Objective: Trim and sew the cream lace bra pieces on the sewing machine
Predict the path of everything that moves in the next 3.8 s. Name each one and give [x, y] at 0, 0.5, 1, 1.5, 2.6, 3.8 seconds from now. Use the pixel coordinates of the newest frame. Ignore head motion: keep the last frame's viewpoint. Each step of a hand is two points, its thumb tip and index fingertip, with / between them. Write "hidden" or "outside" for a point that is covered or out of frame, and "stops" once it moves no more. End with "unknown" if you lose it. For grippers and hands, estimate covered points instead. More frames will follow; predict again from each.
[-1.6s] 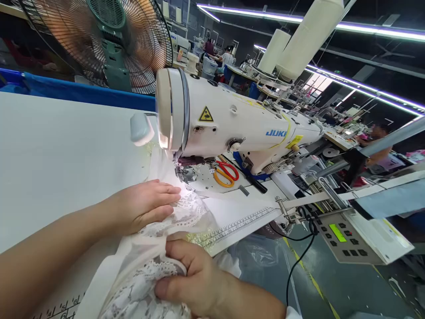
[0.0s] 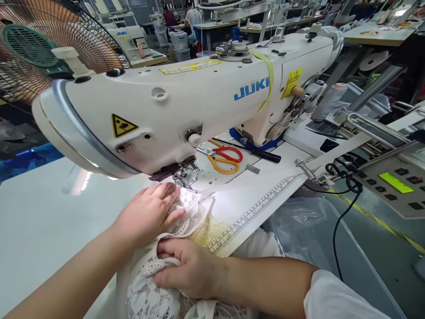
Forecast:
cream lace bra: [151, 261] [150, 268] [180, 282] [183, 288] [179, 275] [144, 247]
left hand: [183, 209]/[178, 192] [187, 210]/[178, 192] [180, 228]/[191, 207] [182, 244]/[198, 227] [186, 231]/[192, 214] [167, 204]/[178, 194]
right hand: [133, 303]/[153, 273] [135, 302]/[145, 274] [191, 237]/[185, 227] [211, 220]/[198, 218] [199, 220]/[190, 216] [193, 209]/[189, 208]

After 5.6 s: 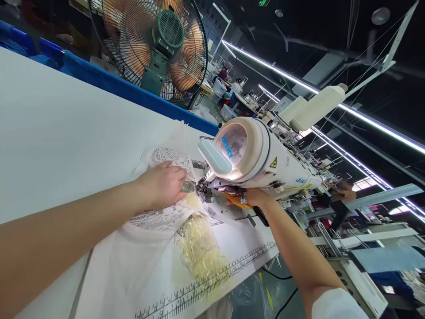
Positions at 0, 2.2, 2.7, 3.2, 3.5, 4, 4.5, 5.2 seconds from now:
cream lace bra: [153, 217] hidden hidden hidden outside outside outside outside

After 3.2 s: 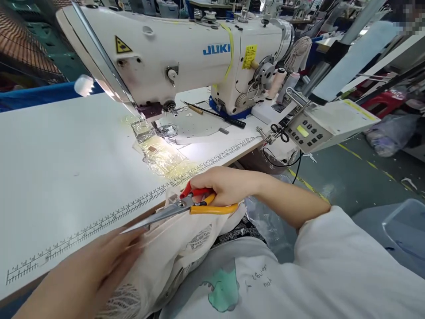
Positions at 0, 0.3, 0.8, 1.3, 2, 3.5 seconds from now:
cream lace bra: [169, 257] [190, 238] [197, 226] [198, 226] [180, 235] [184, 253]
scissors with red and orange handles: [193, 204] [177, 203] [175, 184] [178, 185] [216, 204] [181, 197]
left hand: [139, 246]/[148, 236] [184, 210]/[188, 206] [184, 207]/[172, 206] [186, 201]/[174, 197] [169, 203]/[162, 203] [177, 211]/[173, 216]
right hand: [202, 206]/[207, 199] [196, 202]/[200, 193] [196, 187]/[202, 178] [193, 193]/[200, 180] [218, 235]/[231, 210] [174, 220]/[181, 203]

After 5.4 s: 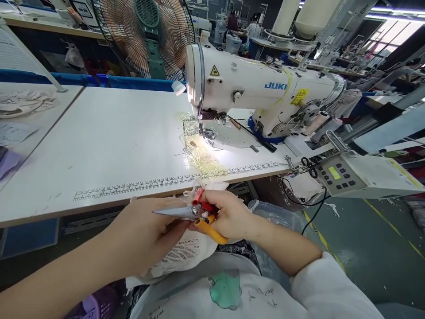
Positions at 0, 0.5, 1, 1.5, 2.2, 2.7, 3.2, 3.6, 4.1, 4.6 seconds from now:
cream lace bra: [186, 250] [175, 246] [170, 248] [167, 250] [185, 236] [193, 233] [200, 230] [200, 222] [173, 226] [167, 246]
scissors with red and orange handles: [199, 215] [215, 225] [225, 228] [231, 215] [231, 205] [222, 176] [224, 172] [223, 170] [212, 216] [201, 228]
left hand: [184, 216]/[188, 226] [155, 231]/[165, 238] [141, 229]/[130, 238] [144, 214]/[148, 207] [185, 191]/[186, 155] [197, 197]/[191, 168] [205, 188]/[203, 198] [202, 184]/[193, 195] [160, 187]/[152, 193] [154, 203]/[140, 204]
right hand: [190, 230]/[201, 218] [213, 229]/[225, 221] [211, 238]/[226, 228] [213, 234]/[224, 221] [210, 218]/[218, 207] [196, 189]/[211, 179] [198, 189]/[213, 179] [201, 186]/[213, 177] [191, 230]/[207, 212] [181, 256]/[202, 233]

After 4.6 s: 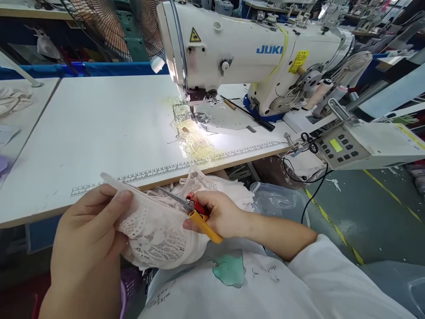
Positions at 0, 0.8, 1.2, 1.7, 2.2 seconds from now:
cream lace bra: [159, 232] [173, 220] stops
scissors with red and orange handles: [194, 213] [217, 192] stops
left hand: [141, 193]/[127, 195] [185, 184]/[175, 197] stops
right hand: [174, 240]/[197, 217] [211, 216]/[226, 197] [207, 215]/[227, 195] [204, 212]/[225, 196] [203, 208]/[226, 196]

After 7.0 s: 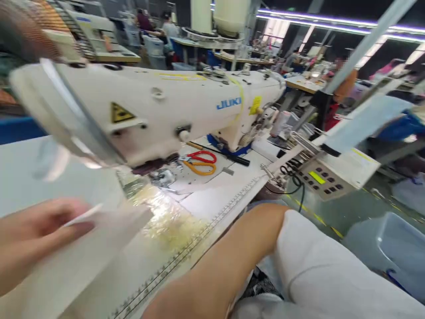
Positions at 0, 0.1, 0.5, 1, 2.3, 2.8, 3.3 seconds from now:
cream lace bra: hidden [89, 284] [74, 283] [43, 277] [46, 256] [48, 256] [45, 242]

